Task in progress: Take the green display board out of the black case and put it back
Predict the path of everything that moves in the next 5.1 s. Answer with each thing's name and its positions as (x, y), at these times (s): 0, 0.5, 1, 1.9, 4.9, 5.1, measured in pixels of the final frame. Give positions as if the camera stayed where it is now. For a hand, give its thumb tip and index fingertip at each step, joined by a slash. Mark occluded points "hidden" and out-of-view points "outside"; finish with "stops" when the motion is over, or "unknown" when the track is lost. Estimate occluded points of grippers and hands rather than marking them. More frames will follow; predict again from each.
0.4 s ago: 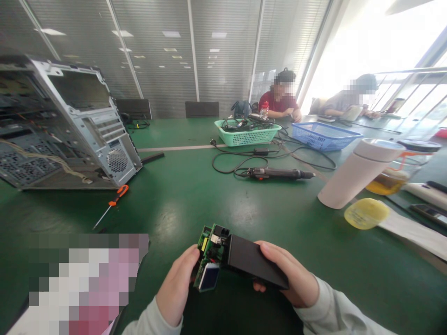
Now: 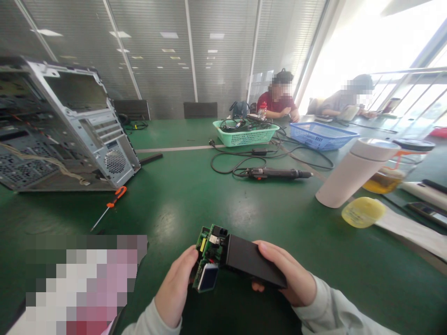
black plastic case: (254, 262) (254, 264) (254, 263) (254, 263) (396, 267) (396, 267)
left hand: (190, 251)/(195, 248) (189, 249)/(196, 246) (189, 249)/(196, 247) (189, 249)/(197, 245) (197, 249)/(207, 254) (196, 254)/(205, 253)
right hand: (256, 242)/(243, 255) (256, 241)/(243, 254) (256, 241)/(243, 254) (256, 242)/(243, 255) (338, 253)/(334, 225) (280, 253)/(269, 236)

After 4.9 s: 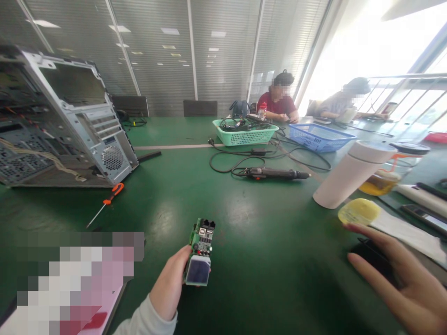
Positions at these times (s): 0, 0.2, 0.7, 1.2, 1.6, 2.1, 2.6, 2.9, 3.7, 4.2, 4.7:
green display circuit board: (200, 252) (203, 255) (212, 269) (220, 270) (230, 285) (232, 281) (236, 277) stops
left hand: (195, 247)/(204, 252) (194, 252)/(202, 251) (196, 262)/(208, 253) (213, 267)/(218, 255) (225, 300)/(226, 264) (226, 294)/(222, 253) (225, 289)/(223, 261) (225, 290)/(224, 260) (223, 286)/(223, 258) stops
right hand: (334, 253)/(331, 226) (278, 252)/(267, 236) (244, 284)/(237, 244) (250, 268)/(234, 245) (235, 303)/(229, 267) (236, 298)/(234, 273) (236, 295)/(233, 267) (234, 294)/(232, 270) stops

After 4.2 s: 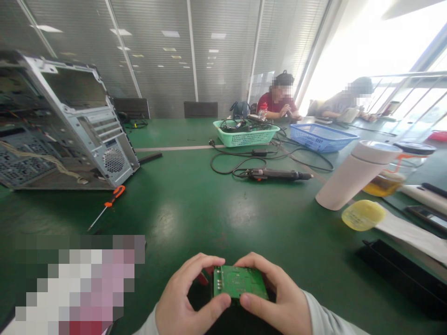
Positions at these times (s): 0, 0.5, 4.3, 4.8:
black plastic case: (407, 279) (407, 279) (407, 279) (383, 274)
left hand: (224, 293)/(226, 266) (225, 292)/(226, 265) (202, 258)/(218, 258) (202, 259)/(218, 260)

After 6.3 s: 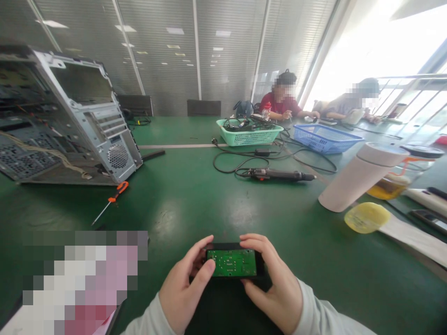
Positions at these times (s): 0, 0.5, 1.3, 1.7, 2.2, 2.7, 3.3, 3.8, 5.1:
green display circuit board: (231, 262) (231, 254) (237, 271) (236, 272) (234, 278) hidden hidden hidden (233, 252)
black plastic case: (235, 263) (234, 258) (243, 267) (243, 270) (240, 271) (239, 267) stops
left hand: (210, 257)/(213, 238) (210, 257)/(213, 241) (209, 253)/(217, 249) (208, 255)/(216, 249) (215, 264)/(220, 247) (215, 264)/(219, 246) (212, 265)/(216, 243) (212, 265)/(215, 243) (210, 262)/(214, 248)
right hand: (253, 277)/(241, 247) (248, 273)/(242, 255) (253, 247)/(246, 262) (252, 248)/(243, 266) (249, 253)/(244, 265) (247, 254)/(243, 258) (246, 256)/(243, 257) (245, 256)/(243, 257) (244, 263)/(240, 252)

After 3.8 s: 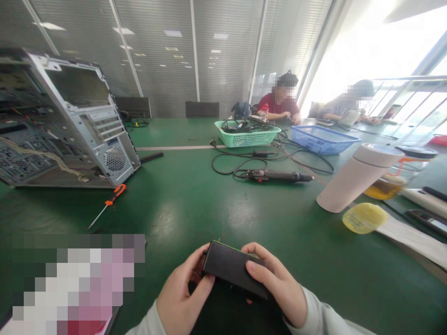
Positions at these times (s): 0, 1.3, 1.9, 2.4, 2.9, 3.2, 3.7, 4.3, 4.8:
green display circuit board: hidden (232, 256) (235, 269) (236, 272) (235, 274) (233, 273) (229, 282) (184, 247) (188, 248)
black plastic case: (236, 270) (235, 272) (238, 274) (239, 276) (241, 284) (239, 287) (241, 289) (233, 285) (238, 268)
left hand: (211, 269)/(213, 246) (208, 266)/(212, 251) (210, 284)/(218, 261) (215, 279)/(219, 265) (213, 276)/(217, 264) (211, 274)/(215, 263) (229, 297)/(226, 273) (182, 239)/(196, 247) (183, 238)/(200, 241)
right hand: (244, 259)/(241, 260) (242, 266)/(239, 255) (234, 288)/(235, 256) (237, 286)/(236, 257) (237, 293)/(233, 263) (241, 290)/(236, 261) (242, 299)/(234, 262) (233, 312)/(229, 262) (246, 285)/(239, 256)

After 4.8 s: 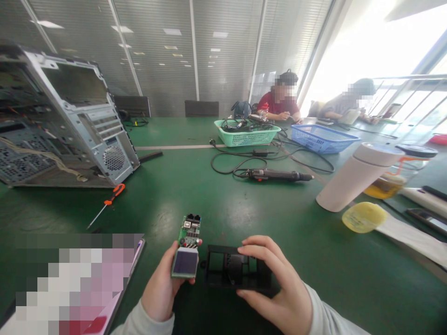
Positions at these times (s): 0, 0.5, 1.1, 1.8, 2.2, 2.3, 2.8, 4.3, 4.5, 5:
green display circuit board: (187, 248) (188, 247) (195, 252) (193, 250) (193, 249) (193, 249) (193, 250) (200, 257) (208, 268) (223, 285)
black plastic case: (237, 268) (239, 273) (237, 272) (248, 279) (239, 305) (241, 302) (243, 294) (415, 289) stops
left hand: (183, 238)/(200, 241) (181, 239)/(199, 241) (185, 250)/(195, 248) (190, 242)/(204, 247) (187, 246)/(203, 245) (185, 244)/(202, 246) (188, 244)/(202, 249) (191, 255)/(198, 251) (194, 264)/(197, 257) (205, 254)/(223, 260)
right hand: (245, 285)/(238, 256) (241, 289)/(238, 255) (244, 286)/(237, 255) (260, 253)/(242, 256) (242, 278)/(235, 282) (243, 276)/(236, 285) (247, 270)/(237, 282) unknown

